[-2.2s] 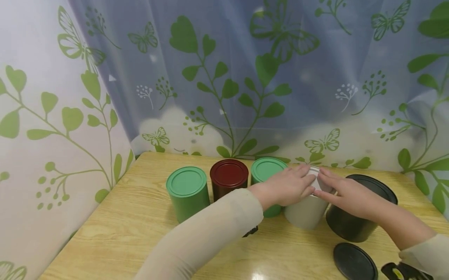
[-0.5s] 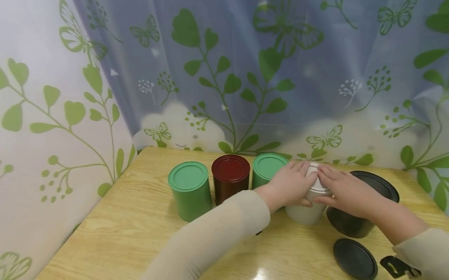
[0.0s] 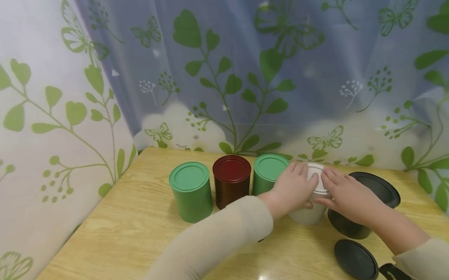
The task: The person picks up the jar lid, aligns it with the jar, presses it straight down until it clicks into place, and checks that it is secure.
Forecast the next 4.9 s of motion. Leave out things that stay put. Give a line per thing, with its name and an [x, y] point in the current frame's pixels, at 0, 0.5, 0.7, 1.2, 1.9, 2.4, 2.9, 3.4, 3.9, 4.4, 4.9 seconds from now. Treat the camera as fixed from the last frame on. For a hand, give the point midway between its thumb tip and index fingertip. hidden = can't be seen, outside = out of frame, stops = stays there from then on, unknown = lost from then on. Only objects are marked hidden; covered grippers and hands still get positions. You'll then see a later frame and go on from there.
left hand: [310, 190] [310, 189] [308, 189] [305, 187] [301, 189] [302, 194] [305, 198] [303, 194] [312, 193] [308, 192] [309, 189]

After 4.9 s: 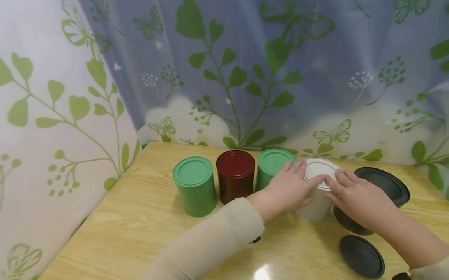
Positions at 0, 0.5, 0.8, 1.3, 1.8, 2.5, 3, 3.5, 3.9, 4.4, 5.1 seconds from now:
black round jar lid: [362, 257] [362, 257] [362, 257] [362, 257] [362, 257] [357, 256] [356, 256] [347, 254] [349, 244] [357, 231] [380, 205]
left hand: [315, 185] [316, 187] [321, 192] [321, 208] [331, 245] [344, 263] [340, 265] [339, 267] [341, 248] [349, 233] [370, 209]
right hand: [322, 186] [321, 184] [321, 183] [328, 195] [336, 227] [348, 253] [352, 260] [340, 255] [341, 242] [348, 234] [372, 204]

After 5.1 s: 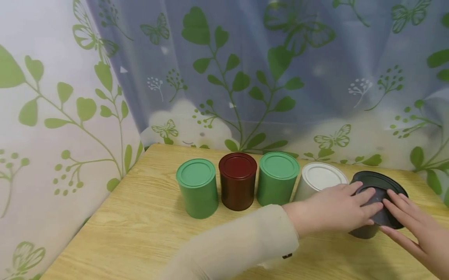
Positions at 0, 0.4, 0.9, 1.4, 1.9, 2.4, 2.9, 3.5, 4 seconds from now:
black round jar lid: [379, 207] [381, 195] [378, 191] stops
left hand: [370, 211] [373, 201] [373, 195] [373, 194] [371, 196] [375, 201] [374, 201] [368, 200] [368, 204]
right hand: [371, 206] [377, 198] [374, 192] [373, 190] [374, 188] [373, 188] [367, 190] [370, 195] [371, 199]

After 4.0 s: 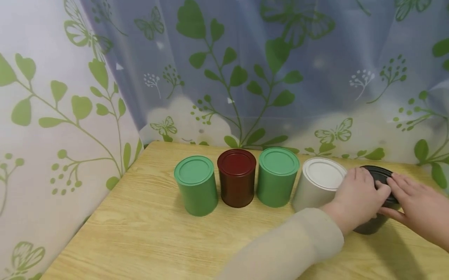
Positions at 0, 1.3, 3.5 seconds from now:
left hand: [370, 200] [374, 206] [382, 198]

